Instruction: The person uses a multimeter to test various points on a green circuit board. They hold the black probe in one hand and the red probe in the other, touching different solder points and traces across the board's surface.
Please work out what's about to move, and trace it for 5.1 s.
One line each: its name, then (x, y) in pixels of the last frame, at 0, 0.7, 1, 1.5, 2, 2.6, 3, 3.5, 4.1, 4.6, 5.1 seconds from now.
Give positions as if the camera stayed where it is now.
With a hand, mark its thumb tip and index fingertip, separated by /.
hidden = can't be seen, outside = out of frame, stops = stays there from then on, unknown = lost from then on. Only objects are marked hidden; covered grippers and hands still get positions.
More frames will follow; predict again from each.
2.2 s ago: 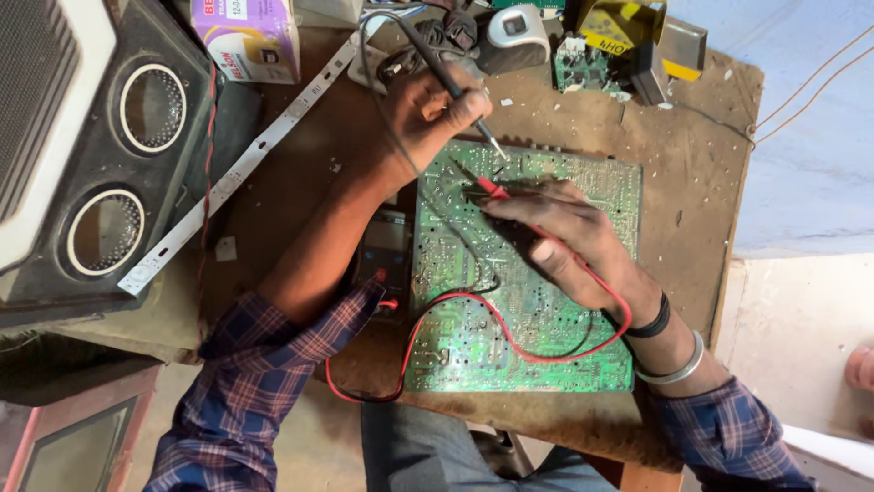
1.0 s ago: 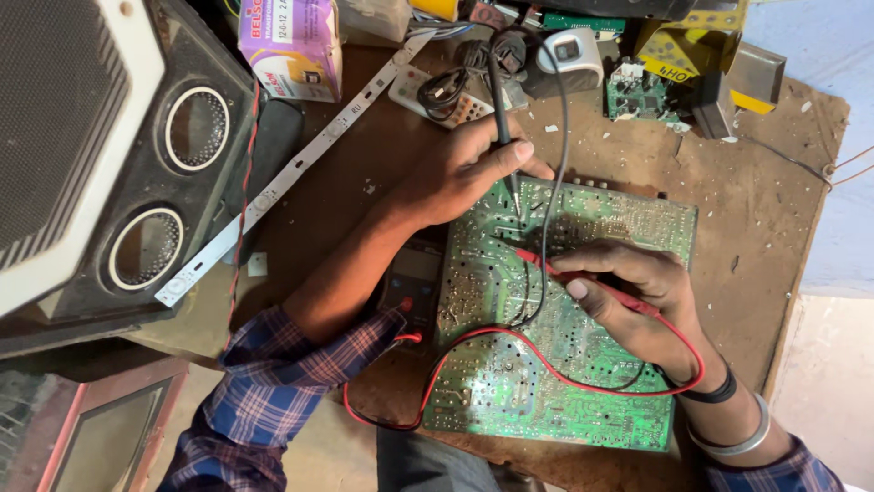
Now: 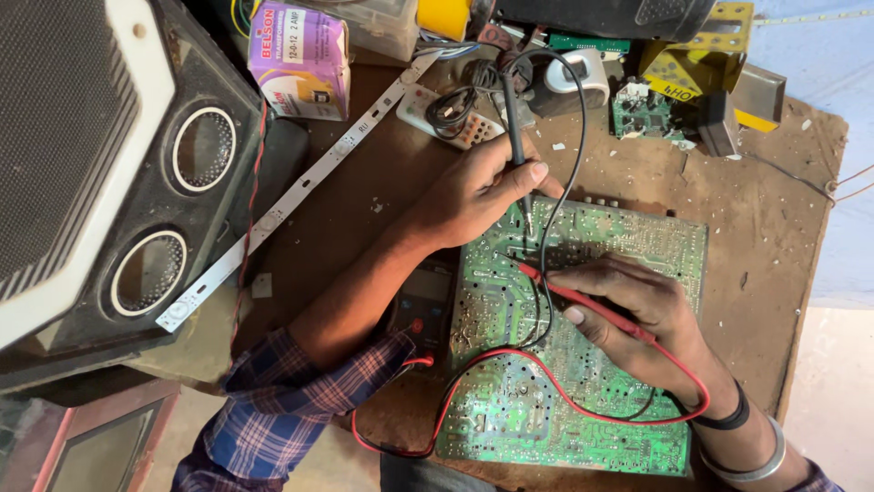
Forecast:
red multimeter probe: (578, 299) (577, 296) (577, 294) (576, 295) (576, 294) (574, 293) (572, 294) (563, 293) (559, 286) (560, 286) (564, 291)
right hand: (571, 315)/(560, 281) (567, 306)/(559, 275) (567, 307)/(558, 277) (569, 305)/(559, 275) (569, 306)/(559, 276) (568, 303)/(557, 274) (564, 307)/(555, 273) (553, 309)/(547, 270) (552, 301)/(542, 267) (557, 303)/(546, 267) (560, 306)/(548, 269)

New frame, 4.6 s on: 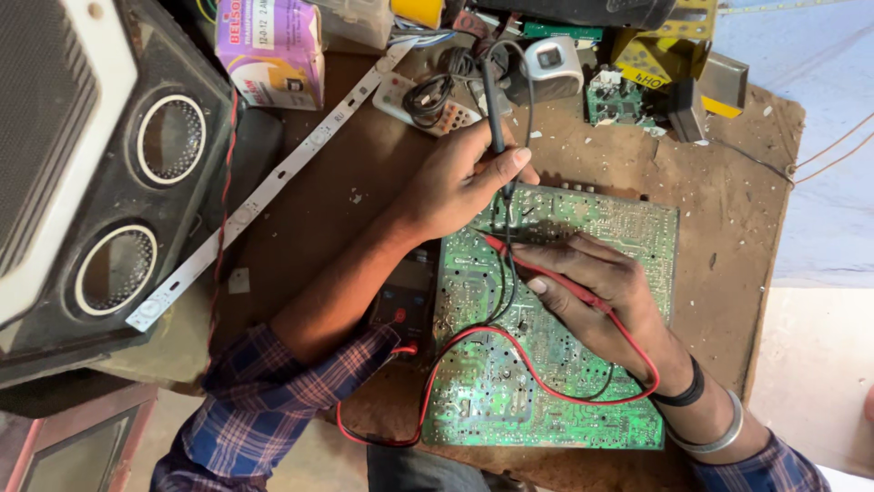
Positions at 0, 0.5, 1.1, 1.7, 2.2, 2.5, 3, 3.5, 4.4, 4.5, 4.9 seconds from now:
black multimeter probe: (494, 127) (498, 125) (500, 134) (496, 130) (493, 134) (493, 130) (493, 129) (496, 122) (502, 126) (496, 133) (462, 152)
red multimeter probe: (538, 269) (543, 274) (573, 240) (560, 242) (558, 238) (559, 239) (561, 240) (561, 238) (570, 244) (563, 243) (557, 261)
left hand: (524, 156)/(521, 161) (527, 157)/(521, 167) (528, 161)/(524, 169) (527, 160)/(519, 169) (523, 161)/(519, 168) (520, 158)/(519, 166) (521, 158)/(519, 165) (524, 153)/(520, 164) (528, 155)/(528, 166) (529, 159)/(524, 167) (493, 171)/(479, 176)
right hand: (536, 286)/(524, 251) (538, 289)/(526, 253) (544, 240)/(532, 227) (532, 243)/(523, 229) (529, 238)/(521, 221) (527, 242)/(520, 228) (531, 244)/(521, 230) (537, 242)/(525, 231) (552, 251)/(525, 233) (549, 258)/(526, 238) (539, 283)/(525, 264)

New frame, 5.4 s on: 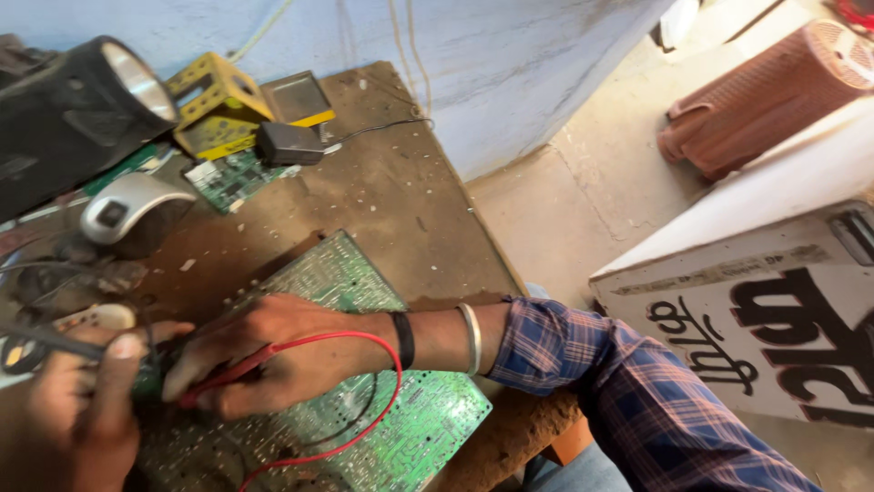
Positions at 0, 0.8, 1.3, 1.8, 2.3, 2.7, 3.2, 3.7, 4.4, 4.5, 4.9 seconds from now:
black multimeter probe: (79, 348) (62, 325) (62, 326) (63, 326) (65, 326) (67, 327) (67, 328) (67, 325) (69, 328) (71, 331) (62, 323)
red multimeter probe: (227, 374) (227, 365) (232, 360) (234, 363) (233, 364) (250, 344) (246, 346) (241, 345) (250, 371) (251, 364) (272, 297)
left hand: (124, 335)/(145, 325) (107, 332)/(139, 326) (105, 335)/(127, 324) (109, 332)/(129, 322) (110, 332)/(128, 325) (111, 331)/(128, 324) (111, 332)/(132, 325) (116, 329)/(136, 327) (110, 334)/(140, 331) (113, 334)/(144, 330) (122, 338)/(156, 326)
right hand: (219, 411)/(185, 403) (195, 396)/(179, 384) (198, 386)/(196, 379) (197, 388)/(194, 380) (196, 392)/(194, 381) (219, 368)/(213, 366) (215, 368)/(212, 368) (205, 369)/(205, 368) (219, 381)/(202, 388) (221, 374)/(206, 378) (239, 303)/(227, 310)

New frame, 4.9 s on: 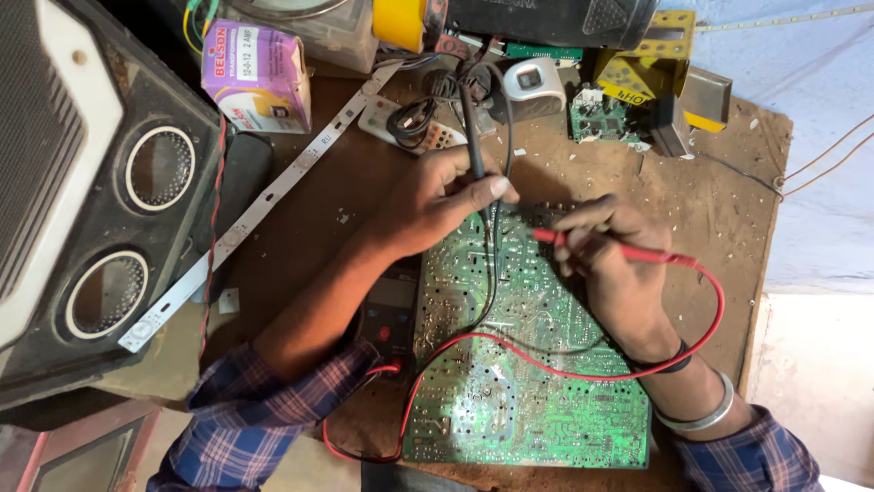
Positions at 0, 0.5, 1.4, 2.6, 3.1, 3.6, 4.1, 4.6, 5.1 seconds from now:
red multimeter probe: (609, 249) (605, 237) (557, 279) (557, 273) (558, 275) (560, 272) (558, 273) stops
left hand: (501, 189)/(507, 197) (505, 214)/(517, 206) (506, 199)/(504, 209) stops
right hand: (579, 232)/(563, 229) (580, 222)/(569, 213) (522, 269)/(511, 258) (521, 266)/(509, 258) (522, 262)/(510, 257) (523, 265)/(511, 260) (520, 265)/(509, 257) (515, 264)/(508, 255) (512, 269)/(503, 257)

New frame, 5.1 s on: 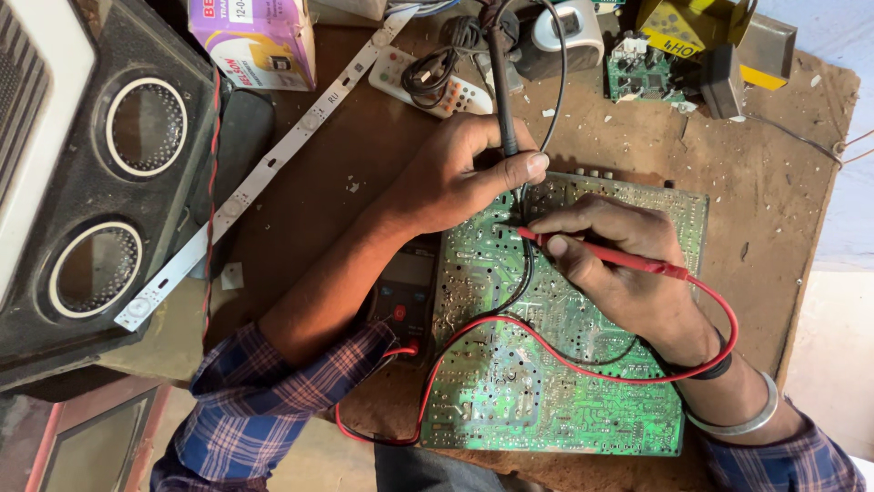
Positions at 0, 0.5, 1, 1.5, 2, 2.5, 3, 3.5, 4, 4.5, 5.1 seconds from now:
black multimeter probe: (505, 113) (502, 111) (502, 114) (506, 113) (507, 111) (499, 121) (503, 133) stops
red multimeter probe: (595, 251) (595, 253) (593, 268) (564, 310) (562, 308) (588, 320) (586, 348) (603, 364) (622, 330) stops
right hand: (549, 245)/(538, 231) (549, 248)/(536, 238) (534, 262)/(536, 245) (512, 313)/(503, 292) (516, 309)/(503, 292) (563, 323)/(543, 291) (526, 342)/(527, 318) (537, 353)/(535, 344) (564, 309)/(559, 304) (563, 310)/(561, 309) (562, 317)/(559, 314)

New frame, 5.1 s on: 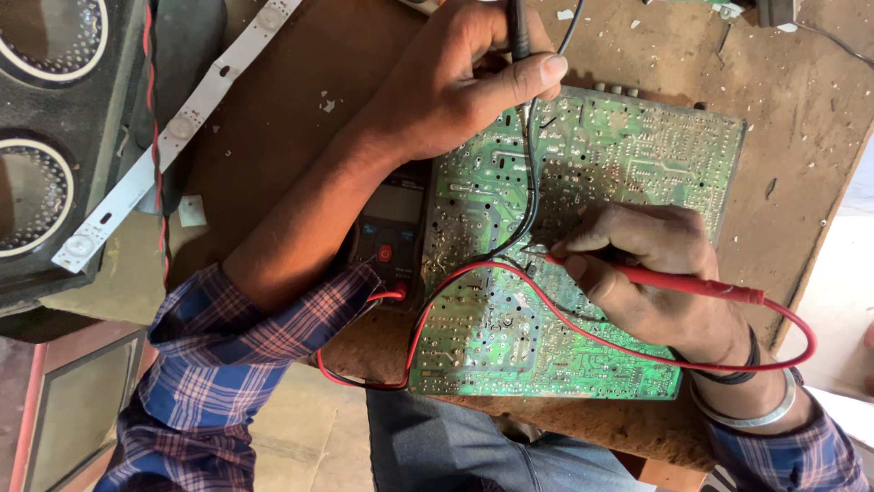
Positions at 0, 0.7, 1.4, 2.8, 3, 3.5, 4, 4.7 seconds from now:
black multimeter probe: (519, 27) (518, 7) (518, 7) (519, 21) (515, 25) (518, 29) (514, 26) (520, 11)
red multimeter probe: (643, 276) (664, 257) (667, 273) (601, 252) (600, 249) (599, 256) (646, 229) (687, 219)
right hand: (575, 260)/(571, 256) (594, 245)/(592, 247) (598, 269)/(607, 272) (543, 270)/(551, 249) (544, 263)/(552, 249) (545, 273)/(541, 251) (582, 252)/(584, 231) (625, 194)/(620, 181)

